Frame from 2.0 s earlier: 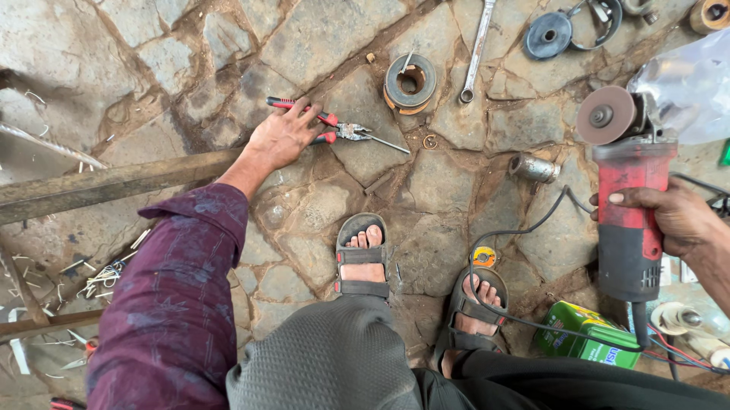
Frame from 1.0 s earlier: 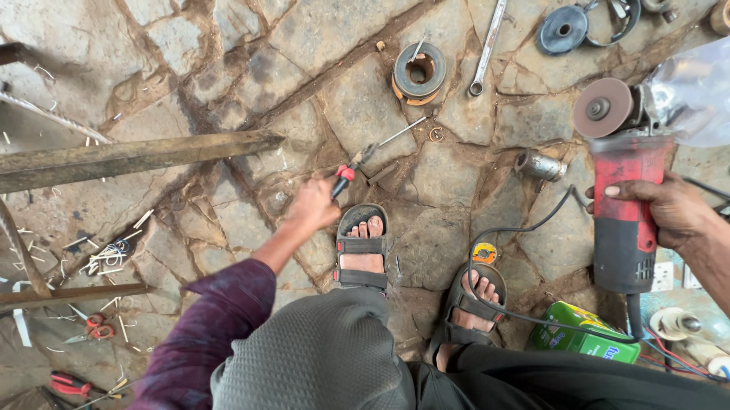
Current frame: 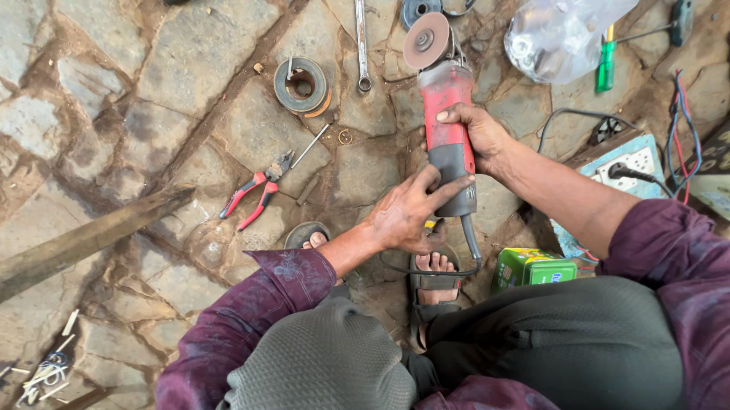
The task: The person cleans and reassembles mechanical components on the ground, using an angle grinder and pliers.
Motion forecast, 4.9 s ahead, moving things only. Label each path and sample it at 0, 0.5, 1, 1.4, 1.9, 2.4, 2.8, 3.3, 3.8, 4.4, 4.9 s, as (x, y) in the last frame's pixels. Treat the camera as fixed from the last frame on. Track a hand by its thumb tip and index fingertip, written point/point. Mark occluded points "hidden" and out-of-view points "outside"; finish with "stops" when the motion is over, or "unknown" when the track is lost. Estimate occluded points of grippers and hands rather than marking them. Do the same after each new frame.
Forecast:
red-handled pliers: (263, 184) (263, 184) (263, 184) (263, 184) (263, 184) (255, 190) (263, 203) (268, 204) (269, 207) (271, 204) (289, 188)
red and black angle grinder: (446, 117) (444, 121) (418, 117) (397, 112) (404, 117) (390, 127) stops
thin metal rod: (310, 146) (310, 146) (310, 146) (310, 146) (310, 146) (304, 153) (300, 160) (320, 153) (331, 191) (334, 172) (356, 147)
shiny metal cylinder sleeve: (451, 141) (451, 141) (451, 141) (441, 131) (483, 82) (433, 148) stops
left hand: (435, 229)/(468, 179) (438, 225)/(471, 179) (433, 180)/(414, 167) (423, 171)/(386, 155) (426, 163)/(389, 164) (263, 218)/(249, 203) (267, 222)/(262, 226) (275, 238)/(288, 209) (294, 219)/(289, 218) (293, 240)/(282, 212) (280, 240)/(288, 194)
right hand: (444, 118)/(428, 121) (444, 121)/(425, 127) (421, 118)/(403, 126) (459, 146)/(445, 117) (477, 84)/(489, 72) (336, 171)/(313, 156) (331, 157)/(323, 148) (344, 144)/(339, 137) (313, 224)/(322, 203) (342, 202)/(341, 187) (402, 142)/(379, 131)

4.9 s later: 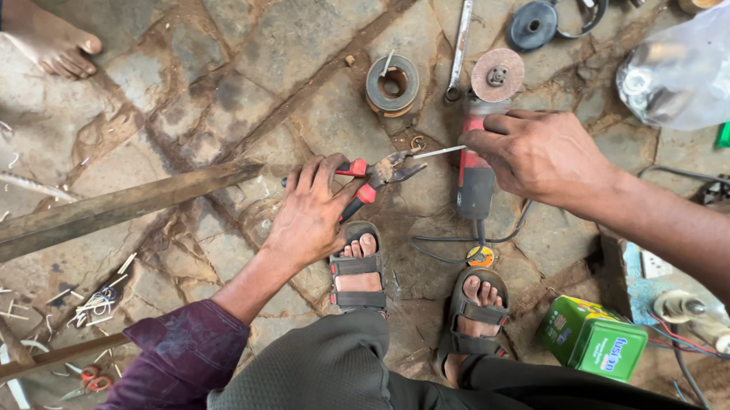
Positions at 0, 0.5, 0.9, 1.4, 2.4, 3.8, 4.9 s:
red-handled pliers: (360, 180) (371, 182) (372, 183) (370, 184) (369, 186) (358, 104) (357, 104)
thin metal rod: (440, 151) (446, 164) (442, 166) (442, 167) (440, 168) (422, 50) (422, 50)
left hand: (338, 229)/(357, 185) (344, 230)/(365, 181) (344, 218)/(362, 185) (345, 218)/(362, 185) (343, 206)/(348, 187) (380, 147)/(345, 86) (368, 130)/(339, 80)
right hand: (495, 157)/(472, 140) (493, 167)/(476, 152) (493, 170)/(474, 152) (492, 171)/(473, 153) (489, 171)/(469, 154) (464, 180)/(507, 158) (473, 200)/(499, 177)

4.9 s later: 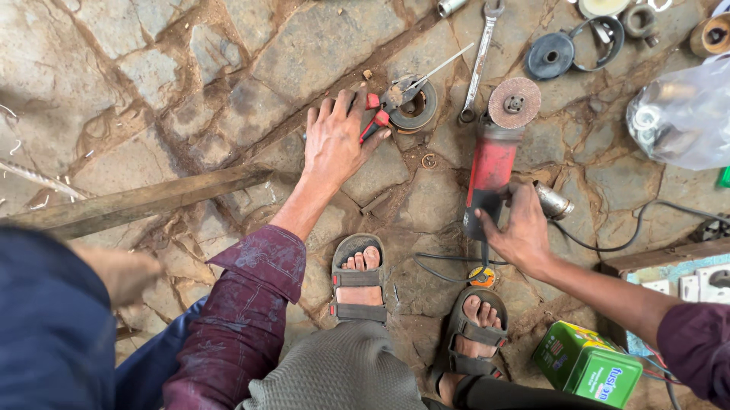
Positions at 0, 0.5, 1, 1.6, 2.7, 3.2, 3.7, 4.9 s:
red-handled pliers: (376, 110) (382, 124) (385, 113) (379, 117) (357, 147) (364, 154) stops
red and black angle grinder: (494, 163) (492, 159) (493, 158) (494, 159) (495, 162) (516, 156) (533, 149) (534, 152)
thin metal rod: (444, 64) (448, 82) (451, 68) (449, 72) (406, 102) (418, 107) stops
left hand: (384, 136)/(361, 86) (386, 148)/(371, 104) (385, 137)/(371, 93) (380, 140)/(367, 97) (370, 162)/(341, 123) (539, 203)/(523, 199) (547, 204)/(546, 197) (552, 197)/(553, 194)
right hand: (479, 211)/(506, 190) (478, 201)/(509, 181) (467, 202)/(509, 183) (465, 203)/(507, 186) (464, 205)/(507, 190) (491, 233)/(524, 202) (525, 272)/(535, 234) (529, 267)/(536, 244)

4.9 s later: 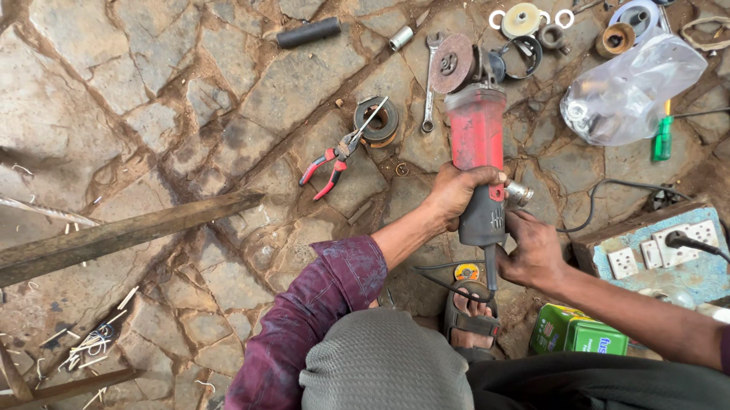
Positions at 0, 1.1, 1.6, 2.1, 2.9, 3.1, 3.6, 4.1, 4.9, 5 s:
red-handled pliers: (333, 162) (333, 162) (345, 160) (347, 140) stops
red and black angle grinder: (477, 141) (511, 149) (504, 143) (467, 141) (455, 139) stops
thin metal rod: (372, 116) (372, 116) (391, 114) (387, 110) (381, 117) stops
left hand: (498, 176)/(500, 174) (377, 189)/(334, 159) (339, 186)/(320, 161) (333, 171)/(320, 143) stops
right hand: (493, 243)/(495, 220) (503, 168)/(494, 164) (494, 151)/(494, 141) (457, 163)/(459, 137) (443, 161)/(444, 139) stops

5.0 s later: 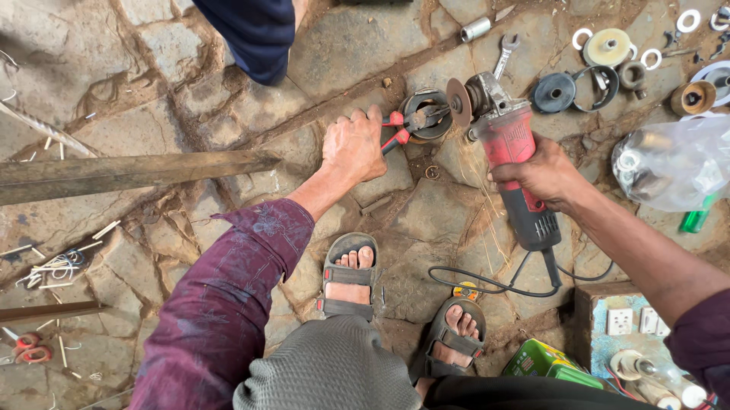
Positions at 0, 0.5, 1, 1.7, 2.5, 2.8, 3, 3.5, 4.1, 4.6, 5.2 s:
red-handled pliers: (398, 128) (401, 126) (380, 145) (358, 161) (358, 161) (358, 161) (358, 161) (358, 161) (351, 149) (418, 200) (446, 216)
red and black angle grinder: (511, 155) (515, 154) (540, 162) (533, 176) (554, 196) (557, 212) (582, 224) (667, 246) (653, 249) (672, 248) (672, 248)
thin metal rod: (441, 112) (444, 110) (484, 53) stops
short metal pin: hidden hidden (425, 120) hidden hidden hidden hidden hidden hidden hidden (463, 177)
left hand: (370, 157)/(367, 122) (373, 156)/(367, 120) (364, 170)/(353, 140) (493, 286)/(548, 268) (497, 279)/(503, 228) (503, 299)/(510, 264) (551, 318)/(546, 267) (393, 154)/(388, 132) (339, 164)/(330, 134) (415, 214)/(408, 190) (450, 232)/(432, 237)
right hand: (494, 176)/(499, 153) (498, 176)/(503, 151) (522, 178)/(525, 162) (521, 186)/(514, 187) (547, 195)/(533, 196) (558, 221)/(537, 209) (563, 232)/(580, 210) (663, 230)/(656, 236) (640, 233)/(635, 234) (436, 260)/(436, 226) (446, 247)/(433, 259)

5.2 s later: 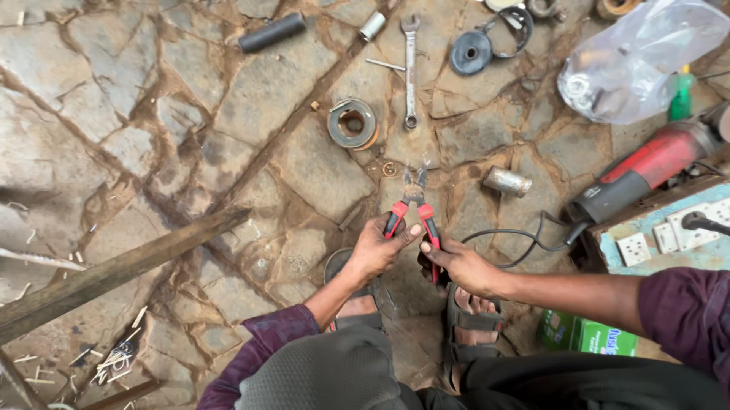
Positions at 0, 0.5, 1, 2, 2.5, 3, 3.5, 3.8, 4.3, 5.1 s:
red-handled pliers: (413, 212) (339, 220) (347, 207) (409, 163) (408, 166) (405, 166) (400, 171) (401, 168) (451, 145) (451, 145)
short metal pin: (408, 173) (434, 162) (434, 165) (431, 131) (429, 134) (425, 138) (423, 138) (433, 128) (583, 85) hidden
rusty round metal hub: (352, 124) (352, 124) (352, 124) (352, 124) (352, 124) (352, 124) (352, 124) (352, 124) (363, 126) (497, 101)
left hand: (414, 227)/(403, 236) (347, 223)/(352, 230) (362, 222)/(349, 230) (411, 180)/(394, 170) (412, 182)/(398, 171) (409, 182)/(395, 172) (408, 183)/(392, 174) (410, 187)/(389, 173) (397, 142)/(345, 98) (338, 78)/(325, 71)
right hand: (422, 240)/(420, 253) (432, 172)/(443, 168) (436, 173)/(443, 168) (438, 139)/(439, 133) (437, 142)/(442, 137) (437, 140)/(439, 135) (434, 142)/(434, 136) (442, 140)/(451, 125) (585, 96)/(584, 96) (560, 68)/(575, 72)

